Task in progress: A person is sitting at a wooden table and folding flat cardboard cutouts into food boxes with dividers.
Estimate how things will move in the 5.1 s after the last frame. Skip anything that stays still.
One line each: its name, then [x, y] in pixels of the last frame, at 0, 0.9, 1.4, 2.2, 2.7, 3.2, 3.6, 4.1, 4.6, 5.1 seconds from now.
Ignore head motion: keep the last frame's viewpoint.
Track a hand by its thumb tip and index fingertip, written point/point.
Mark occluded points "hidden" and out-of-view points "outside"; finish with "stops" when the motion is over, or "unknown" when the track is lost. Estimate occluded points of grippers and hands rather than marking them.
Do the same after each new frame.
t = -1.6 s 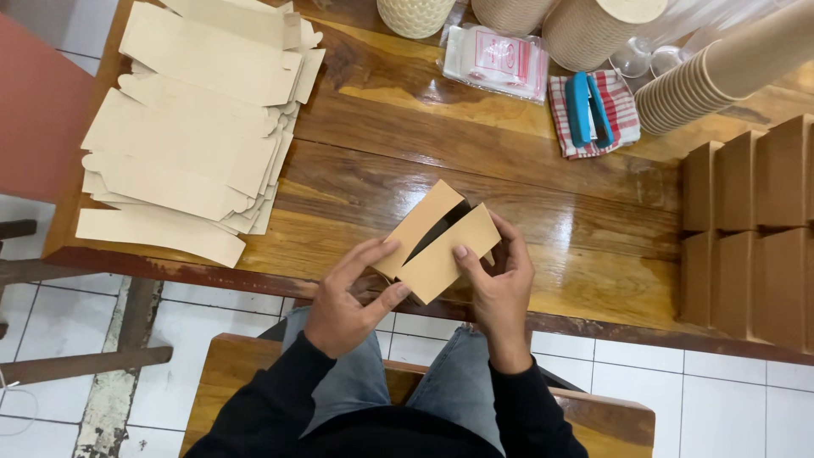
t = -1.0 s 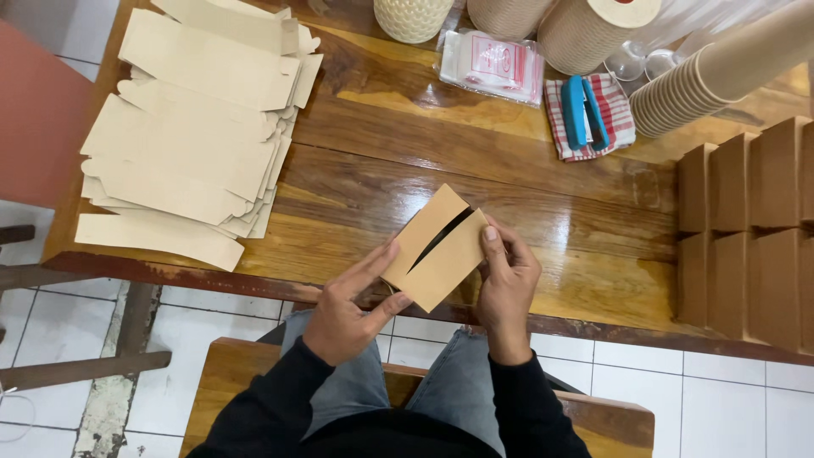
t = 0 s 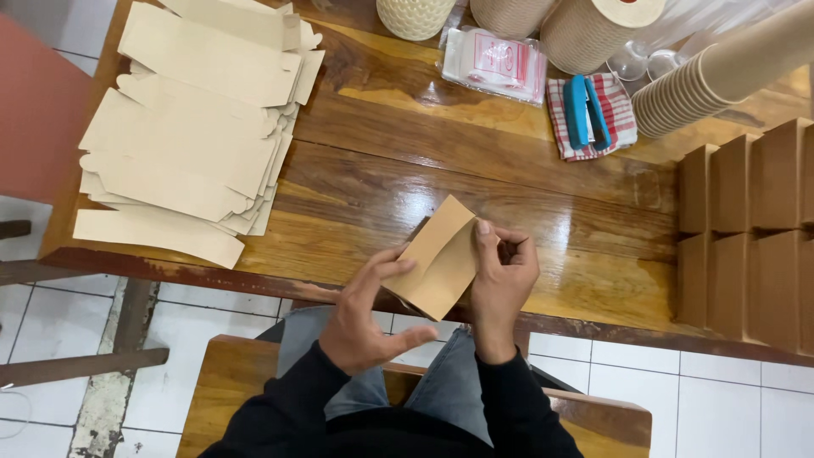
folded brown cardboard food box: [436, 258] [459, 275] [451, 217] [450, 223] [450, 244] [453, 232] [451, 238] [462, 232] stops
left hand: [436, 337]/[414, 259] [433, 307]/[425, 244] [418, 240]/[438, 230] [422, 256]/[408, 209] [414, 271]/[416, 203] [427, 266]/[395, 217] [429, 273]/[404, 203] [425, 260]/[403, 193] [422, 250]/[400, 213] [422, 265]/[415, 222]
right hand: [483, 223]/[490, 233] [529, 239]/[511, 222] [493, 239]/[499, 246] [482, 251]/[484, 238] [465, 275]/[505, 207] [454, 277]/[472, 228] [437, 284]/[456, 249] [484, 272]/[538, 228] [474, 268]/[551, 224] [465, 255]/[538, 203]

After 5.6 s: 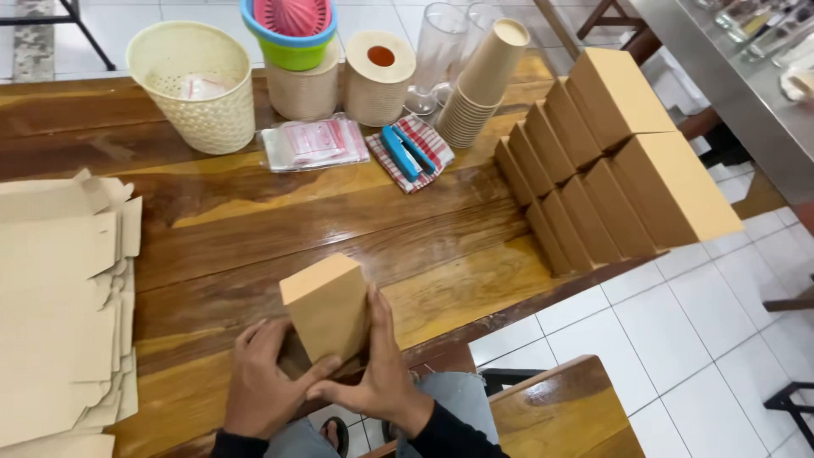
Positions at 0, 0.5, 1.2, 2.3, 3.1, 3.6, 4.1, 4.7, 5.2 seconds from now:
folded brown cardboard food box: [327, 312] [490, 150] [661, 56] [655, 65] hidden hidden hidden hidden hidden
flat die-cut cardboard box blank: [32, 299] [32, 299] [32, 299] [32, 299] [32, 299] [1, 312] [15, 299] [231, 283] [327, 285]
left hand: [337, 363]/[300, 325] [293, 353]/[314, 313] [306, 342]/[314, 316] [310, 338]/[316, 318] [326, 336]/[323, 325] [50, 408]/[53, 363] outside [248, 397]/[257, 370] [366, 399]/[366, 387]
right hand: [310, 398]/[372, 286] [475, 220]/[527, 140] [652, 87]/[687, 47] [629, 85]/[705, 37] [347, 339]/[350, 271] [342, 337]/[347, 270] [343, 338]/[348, 271] [349, 328]/[352, 278] [390, 286]/[388, 268]

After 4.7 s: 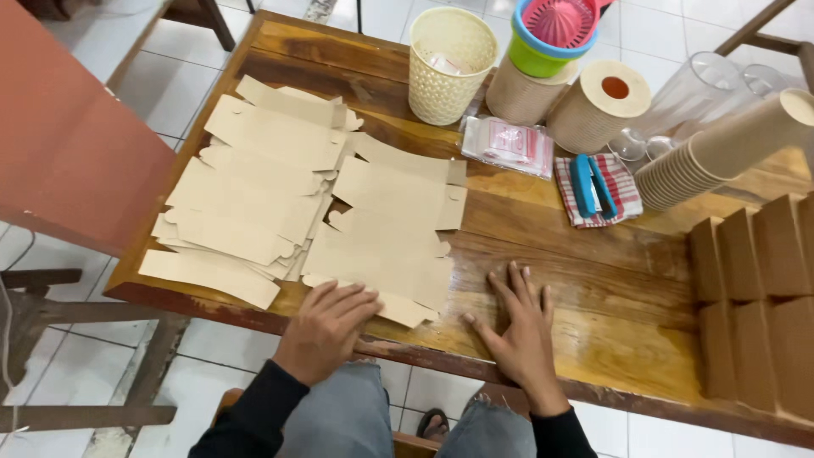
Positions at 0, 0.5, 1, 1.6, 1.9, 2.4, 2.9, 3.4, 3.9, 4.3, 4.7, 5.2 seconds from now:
flat die-cut cardboard box blank: [388, 229] [462, 269] [463, 270] [461, 270] [460, 267] [466, 271] [464, 278] stops
left hand: [365, 321]/[382, 304] [455, 382]/[460, 372] [441, 318]/[436, 275] [451, 277]/[440, 226] [451, 277]/[438, 226] [433, 255]/[436, 234] [434, 255]/[431, 212] [440, 252]/[438, 216] [453, 257]/[464, 216] [461, 227]/[461, 212] [468, 217]/[465, 215] [458, 207]/[453, 191]
right hand: [467, 315]/[487, 275] [522, 300]/[528, 282] [487, 306]/[496, 277] [480, 285]/[491, 243] [475, 278]/[488, 241] [484, 215]/[482, 187] [496, 229]/[482, 212] [512, 237]/[501, 228] [502, 232]/[507, 232] [483, 220]/[498, 215] [478, 222]/[490, 217] [467, 208]/[493, 214]

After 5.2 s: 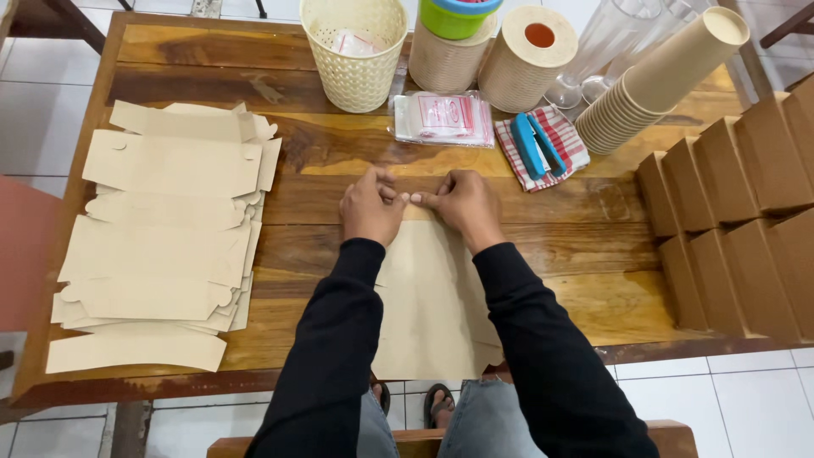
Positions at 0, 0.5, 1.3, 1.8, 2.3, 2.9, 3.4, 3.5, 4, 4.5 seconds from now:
left hand: [404, 199]/[395, 183] [401, 198]/[384, 179] [390, 196]/[378, 179] [384, 194]/[374, 181] [411, 201]/[379, 179] [388, 198]/[372, 178] [416, 295]/[402, 264] [411, 294]/[400, 265] [414, 302]/[401, 266] [421, 321]/[410, 288]
right hand: [413, 200]/[441, 200] [439, 203]/[462, 201] [466, 202]/[482, 195] [463, 201]/[479, 200] [430, 201]/[470, 204] [461, 204]/[479, 196] [466, 199]/[479, 196] [466, 194]/[480, 196] [449, 199]/[449, 186] [431, 206]/[430, 174]

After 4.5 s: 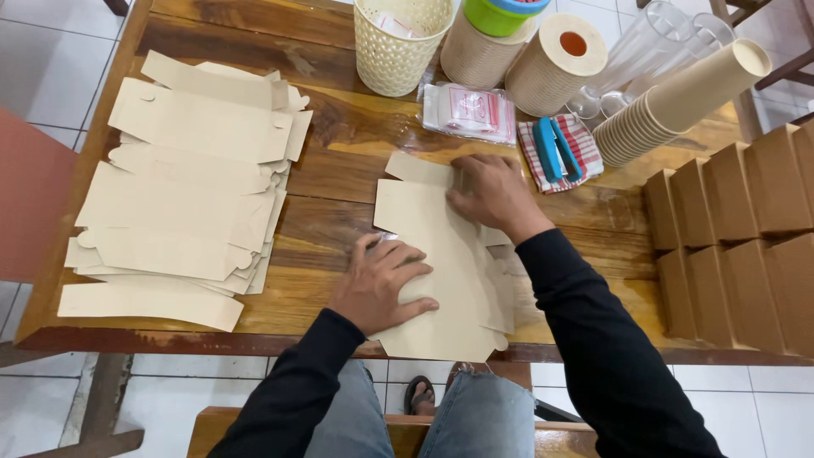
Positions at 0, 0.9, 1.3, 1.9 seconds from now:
flat die-cut cardboard box blank: [443, 254] [443, 277] [439, 284] [437, 285]
left hand: [435, 304]/[426, 272] [430, 280]/[420, 261] [360, 252]/[370, 243] [416, 270]/[414, 240]
right hand: [451, 196]/[453, 165] [482, 237]/[470, 229] [476, 302]/[457, 281] [437, 323]/[445, 288]

